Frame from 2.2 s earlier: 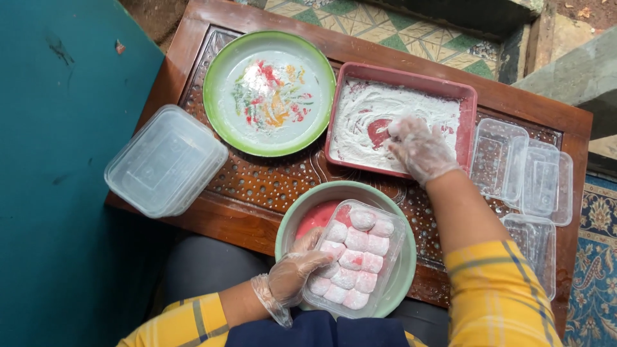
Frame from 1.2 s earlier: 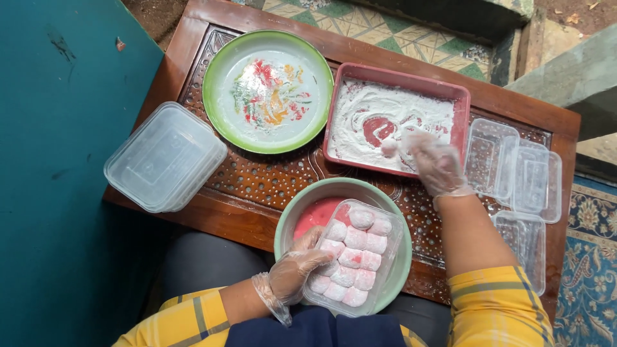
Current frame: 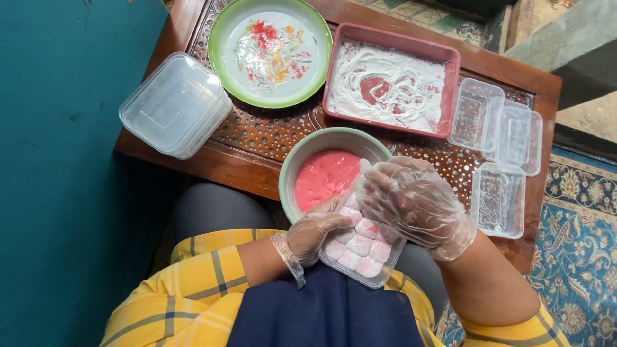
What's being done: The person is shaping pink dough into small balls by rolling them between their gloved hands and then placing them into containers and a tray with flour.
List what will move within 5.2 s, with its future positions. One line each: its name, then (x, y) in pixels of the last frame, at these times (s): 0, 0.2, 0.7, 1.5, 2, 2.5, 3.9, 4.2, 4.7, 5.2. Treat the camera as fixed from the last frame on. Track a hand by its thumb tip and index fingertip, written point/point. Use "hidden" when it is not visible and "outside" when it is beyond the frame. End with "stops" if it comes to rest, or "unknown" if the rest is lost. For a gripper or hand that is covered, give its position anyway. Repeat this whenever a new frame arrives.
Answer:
clear container filled with pink dough balls: (364, 236) (371, 239) (384, 261) (439, 215) (429, 192) (426, 188) (468, 183) (486, 162) (471, 111) (472, 114)
flour-coated pink dough ball: (381, 159) (372, 197) (388, 214) hidden hidden hidden hidden hidden hidden hidden
empty clear plastic container: (476, 115) (476, 115) (476, 115) (476, 115) (476, 115) (476, 115) (531, 97) (519, 98) (448, 150) (437, 183)
left hand: (364, 221)/(361, 210) (374, 233)/(370, 218) (379, 252)/(382, 236) (433, 230)/(426, 195) (428, 247)/(425, 220) (437, 240)/(430, 222) (519, 105)/(525, 94) (507, 112)/(496, 114) (444, 166)/(444, 163) (435, 209)/(442, 207)
right hand: (384, 184)/(377, 162) (400, 197)/(394, 174) (402, 235)/(390, 206) (473, 232)/(475, 233) (460, 231)/(462, 230) (434, 229)/(441, 226) (453, 212)/(453, 213) (465, 183)/(471, 177) (448, 141)/(449, 136) (450, 221)/(462, 204)

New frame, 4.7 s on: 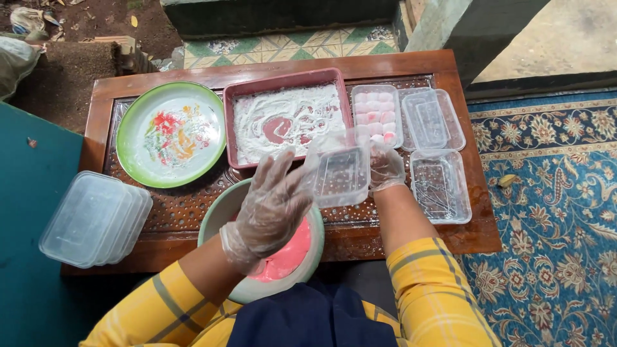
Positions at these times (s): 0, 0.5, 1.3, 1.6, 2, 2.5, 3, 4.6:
empty clear plastic container: (338, 171) (358, 199) (358, 206) stops
clear plastic lid: (434, 120) (434, 120) (434, 120) (434, 120) (428, 127) (429, 125) (420, 124) (372, 112)
left hand: (314, 195)/(311, 194) (343, 233)/(348, 229) (182, 261)/(171, 240) (183, 252)/(171, 233) (212, 243)/(194, 218) (219, 242)/(202, 215) stops
right hand: (368, 150)/(369, 144) (367, 238)/(371, 217) (436, 179)/(438, 183) (432, 141)/(468, 117) (435, 140)/(457, 122) (435, 129)/(457, 123) (442, 126)/(447, 131) (360, 122)/(368, 102)

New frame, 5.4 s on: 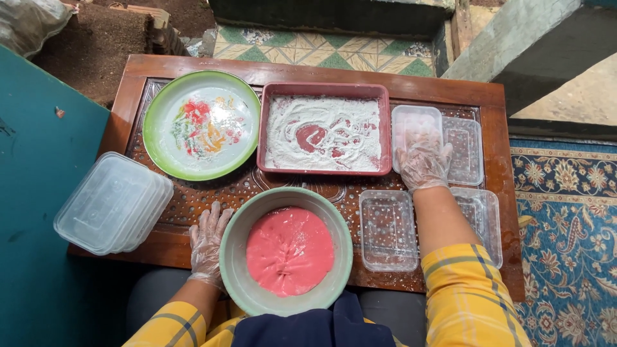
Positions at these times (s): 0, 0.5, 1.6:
right hand: (409, 143)/(422, 130) (420, 138)/(427, 127) (426, 241)/(429, 232)

